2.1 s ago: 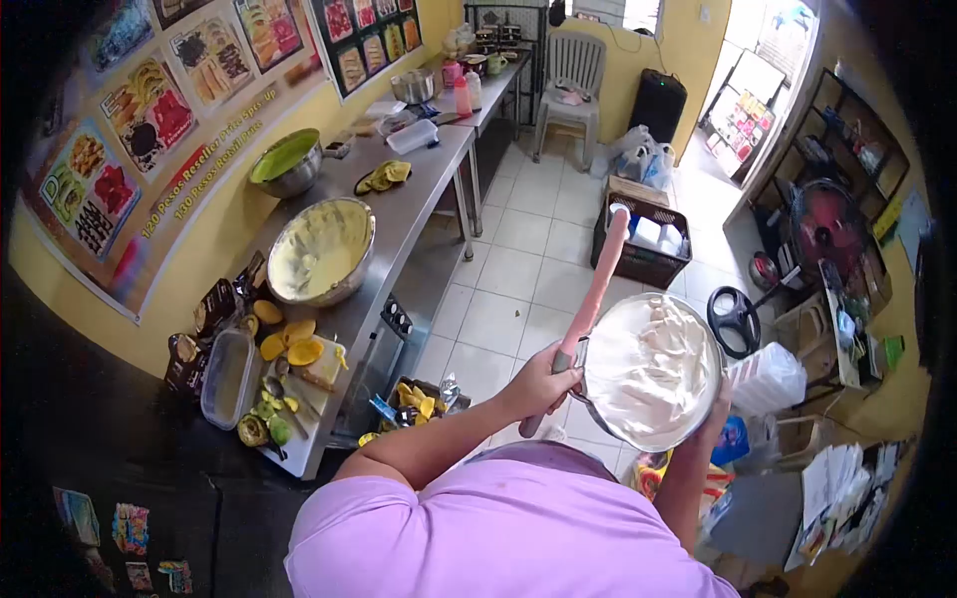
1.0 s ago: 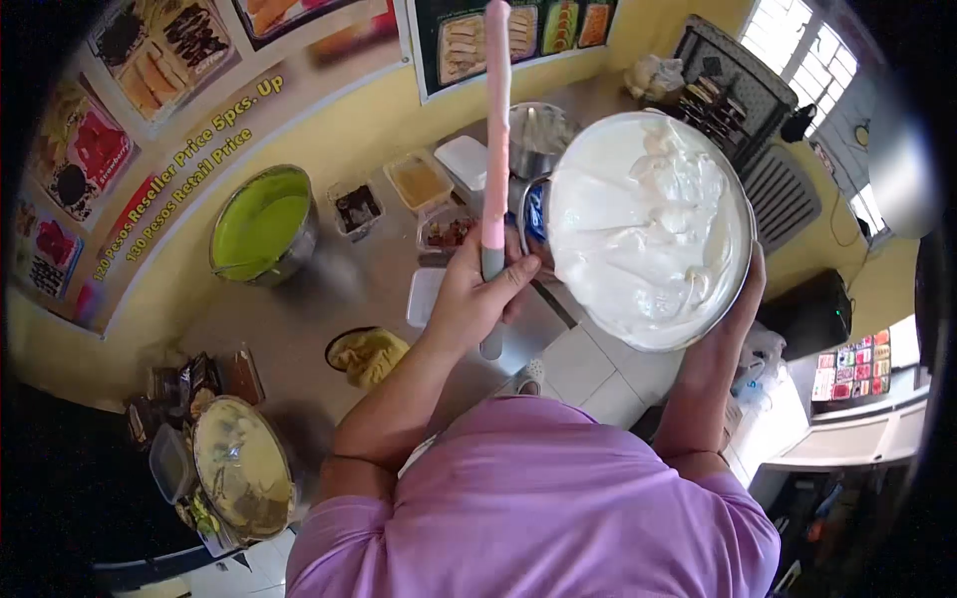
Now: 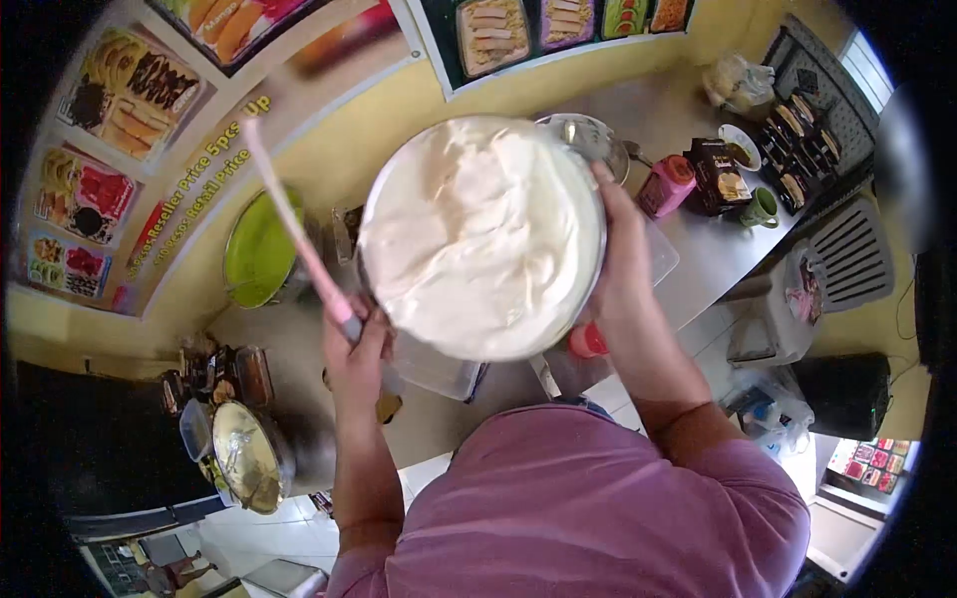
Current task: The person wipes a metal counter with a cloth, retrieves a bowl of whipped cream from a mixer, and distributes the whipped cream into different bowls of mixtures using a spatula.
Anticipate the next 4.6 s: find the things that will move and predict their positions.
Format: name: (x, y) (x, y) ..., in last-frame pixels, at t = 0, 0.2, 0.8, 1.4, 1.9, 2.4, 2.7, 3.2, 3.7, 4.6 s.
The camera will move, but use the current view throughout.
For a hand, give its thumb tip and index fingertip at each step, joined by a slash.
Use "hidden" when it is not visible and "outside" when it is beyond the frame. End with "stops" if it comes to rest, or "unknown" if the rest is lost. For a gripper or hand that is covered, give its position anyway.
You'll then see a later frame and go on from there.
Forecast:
pink spatula with grey handle: (304, 242) (453, 152) (572, 127) (545, 119) (559, 119) (532, 156) (522, 145) (525, 72) (530, 127) (365, 222)
steel mixer bowl of whipped cream: (481, 239) (580, 142) (640, 81) (648, 80) (629, 80) (635, 78) (642, 80) (636, 72) (610, 64) (612, 59)
left hand: (378, 309)/(363, 306) (429, 224)/(425, 223) (537, 156)/(533, 133) (512, 151)/(514, 128) (533, 137)/(542, 112) (495, 183)/(512, 166) (490, 178)/(493, 155) (499, 98)/(497, 81) (494, 149)/(505, 128) (375, 274)/(368, 246)
right hand: (596, 169)/(566, 160) (686, 105)/(669, 91) (714, 71)/(711, 62) (716, 77)/(713, 73) (694, 73)/(693, 69) (696, 72)/(693, 71) (704, 84)/(693, 72) (701, 77)/(691, 62) (676, 50)/(671, 46) (702, 67)/(690, 59)

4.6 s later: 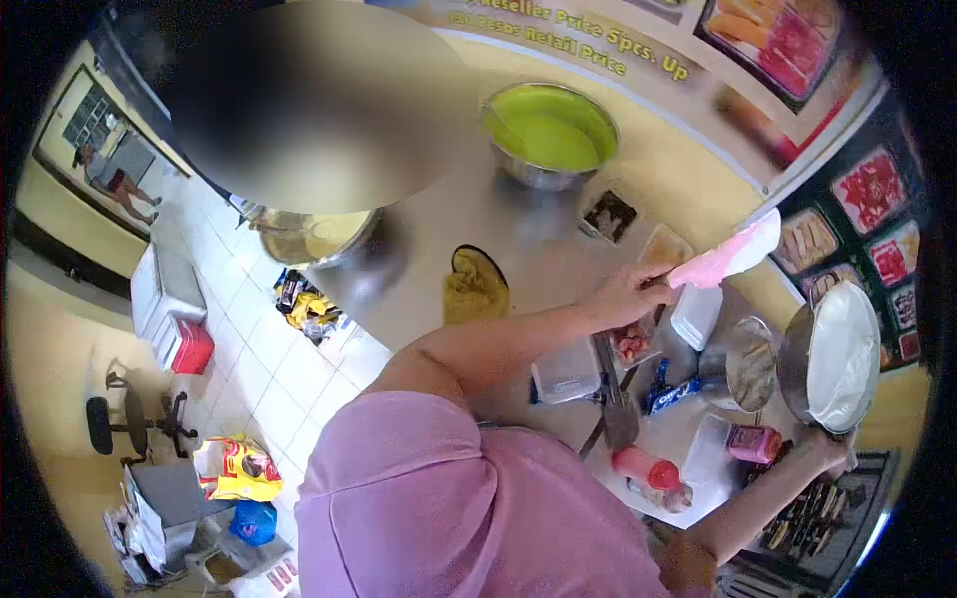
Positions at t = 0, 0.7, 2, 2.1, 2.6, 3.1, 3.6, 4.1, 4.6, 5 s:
pink spatula with grey handle: (706, 266) (273, 125) (237, 157) (235, 155) (228, 142) (646, 227) (799, 359) (764, 338) (755, 330) (764, 231)
steel mixer bowl of whipped cream: (831, 359) (403, 163) (293, 135) (309, 135) (369, 136) (758, 283) (831, 383) (829, 352) (829, 377) (823, 317)
left hand: (670, 295)/(679, 271) (234, 168)/(241, 142) (206, 194)/(207, 171) (206, 194)/(207, 171) (216, 173)/(218, 147) (562, 243)/(580, 212) (769, 343)/(783, 331) (739, 318)/(753, 314) (722, 325)/(731, 314) (716, 257)/(732, 237)
right hand: (851, 425)/(852, 412) (479, 185)/(486, 157) (341, 101)/(340, 100) (357, 104)/(359, 93) (393, 118)/(417, 110) (844, 357)/(849, 326) (859, 431)/(866, 422) (854, 390)/(860, 387) (846, 424)/(850, 413) (857, 383)/(857, 358)

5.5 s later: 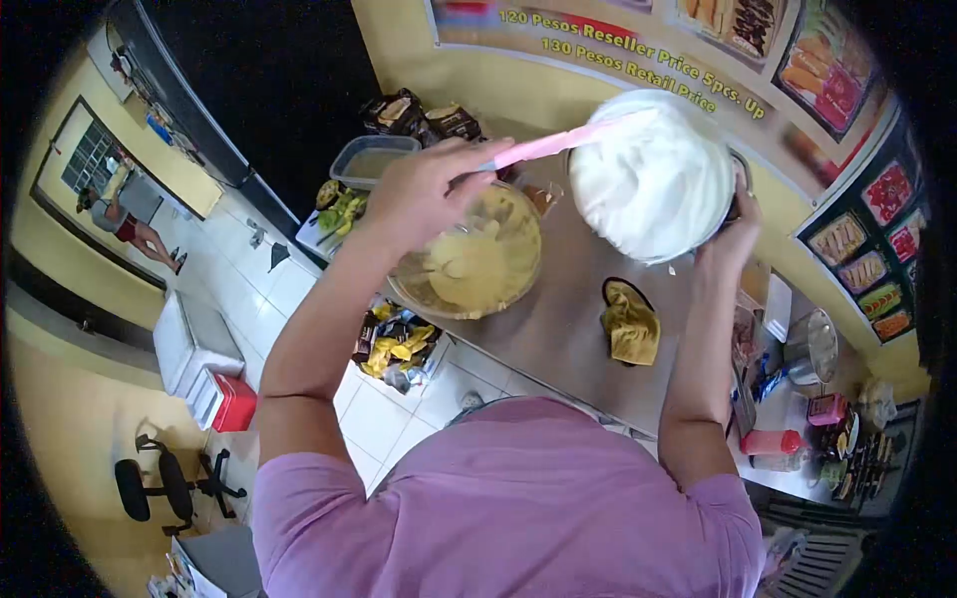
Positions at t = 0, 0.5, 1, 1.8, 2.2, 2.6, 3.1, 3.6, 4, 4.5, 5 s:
pink spatula with grey handle: (541, 147) (412, 183) (424, 190) (410, 206) (422, 196) (397, 208) (398, 225) (412, 227) (395, 277) (396, 195) (440, 211)
steel mixer bowl of whipped cream: (653, 176) (456, 173) (442, 183) (449, 190) (446, 188) (467, 180) (466, 166) (471, 158) (490, 158) (492, 172) (472, 187)
left hand: (496, 174)/(512, 132) (386, 210)/(405, 186) (391, 217)/(411, 197) (399, 213)/(418, 187) (399, 218)/(418, 196) (365, 235)/(377, 215) (362, 246)/(376, 228) (381, 252)/(391, 231) (361, 301)/(378, 284) (369, 223)/(378, 206) (408, 226)/(430, 206)
right hand: (742, 177)/(731, 158) (525, 136)/(533, 159) (496, 135)/(505, 158) (505, 145)/(502, 154) (502, 145)/(498, 153) (530, 142)/(526, 137) (532, 128)/(528, 125) (539, 124)/(537, 128) (550, 135)/(551, 125) (557, 141)/(556, 131) (534, 150)/(531, 147)

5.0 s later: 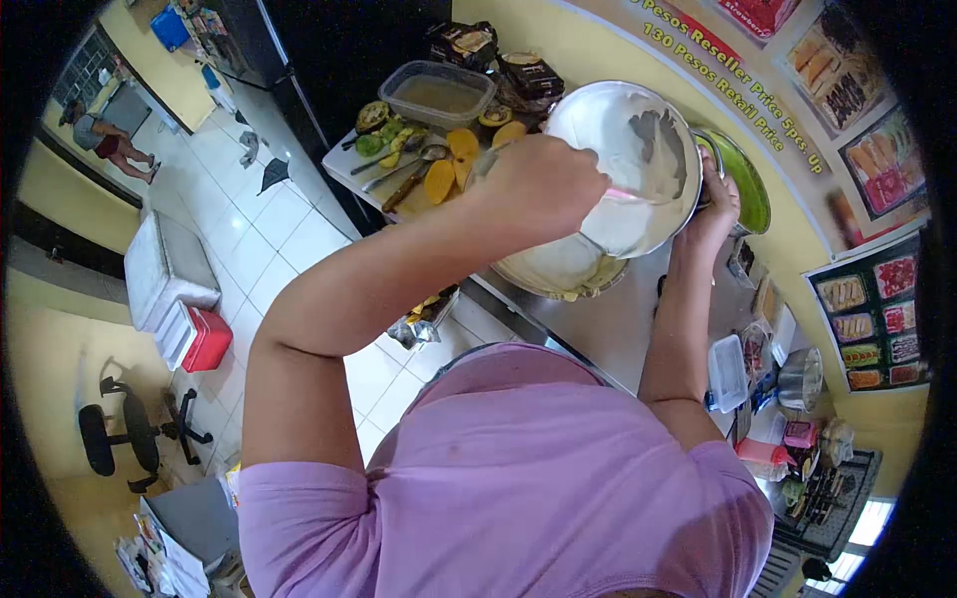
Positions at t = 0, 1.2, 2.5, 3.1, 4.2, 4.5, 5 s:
pink spatula with grey handle: (616, 193) (560, 106) (531, 168) (528, 212) (468, 326) (522, 331) (436, 369)
steel mixer bowl of whipped cream: (624, 169) (604, 170) (627, 160) (622, 135) (713, 249) (690, 246) (689, 234)
left hand: (573, 197)/(599, 181) (517, 108)/(529, 101) (475, 188)/(501, 162) (478, 225)/(495, 207) (437, 362)/(429, 343) (495, 400)/(485, 366) (445, 429)/(428, 399)
right hand: (707, 163)/(703, 157) (691, 153)/(688, 165) (711, 156)/(707, 170) (699, 140)/(697, 152) (765, 277)/(759, 256) (734, 277)/(729, 260) (671, 354)/(689, 333)

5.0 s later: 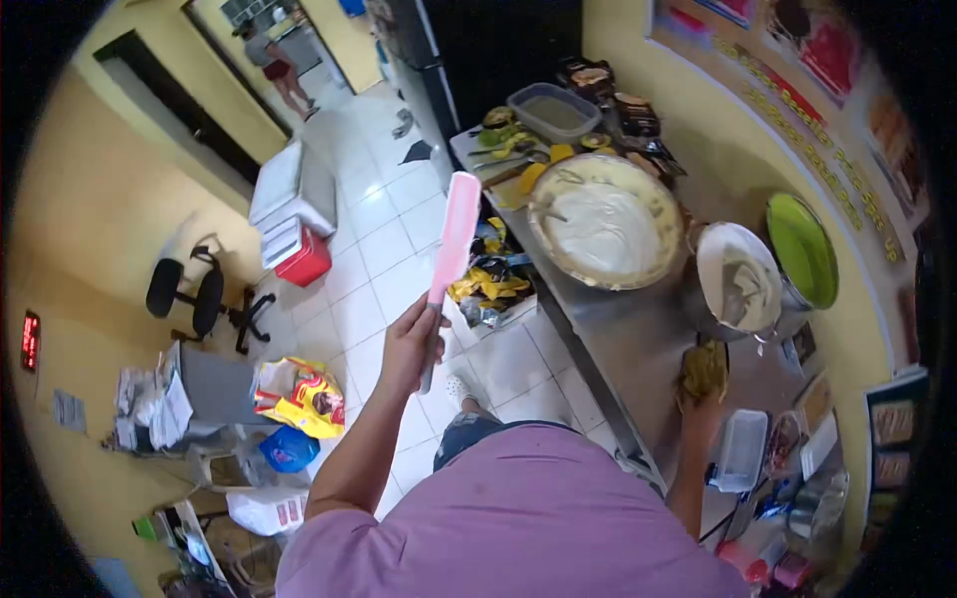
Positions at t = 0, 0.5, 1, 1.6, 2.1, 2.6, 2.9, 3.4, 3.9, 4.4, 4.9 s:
pink spatula with grey handle: (449, 266) (297, 252) (249, 291) (273, 205) (271, 161) (303, 102) (330, 95) (370, 95) (383, 78) (380, 76) (376, 47)
steel bowl of pink mixture: hidden hidden hidden hidden hidden (444, 76) (444, 76) (444, 76) (441, 84) (439, 93) (345, 74)
black lower refrigerator door: (438, 127) (438, 127) (438, 127) (420, 128) (420, 129) (351, 107) (364, 131) (354, 124) stops
left hand: (432, 310)/(435, 292) (292, 284)/(299, 274) (249, 310)/(254, 306) (270, 217)/(268, 219) (264, 171)/(264, 171) (291, 109)/(295, 108) (320, 98)/(327, 95) (356, 94)/(362, 94) (367, 74)/(373, 72) (366, 70)/(371, 69) (366, 49)/(372, 47)
right hand: (688, 397)/(713, 384) (473, 324)/(489, 311) (338, 232)/(349, 214) (370, 76)/(376, 70) (394, 53)/(403, 47) (307, 54)/(312, 53) (295, 95)/(300, 105) (364, 61)/(378, 60) (456, 90)/(457, 93) (427, 103)/(432, 107) (320, 92)/(327, 94)

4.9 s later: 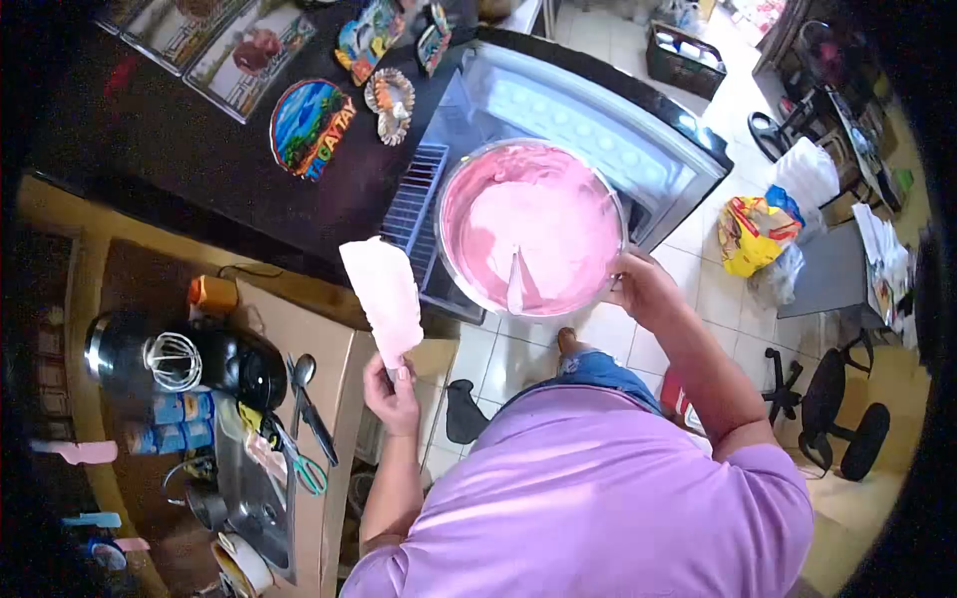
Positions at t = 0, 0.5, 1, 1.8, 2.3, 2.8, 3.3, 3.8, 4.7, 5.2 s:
pink spatula with grey handle: (389, 321) (601, 41) (670, 94) outside outside outside outside outside outside outside
steel bowl of pink mixture: (531, 229) (803, 205) (800, 177) outside outside outside outside stops
black lower refrigerator door: (606, 132) (605, 156) (577, 128) (544, 2) hidden hidden hidden hidden hidden hidden
left hand: (400, 366)/(388, 352) (594, 83)/(600, 83) (668, 99)/(668, 111) outside outside outside outside outside outside outside
right hand: (613, 264)/(599, 248) (819, 296)/(817, 282) (818, 227)/(817, 221) (679, 3)/(676, 3) outside outside outside outside outside outside

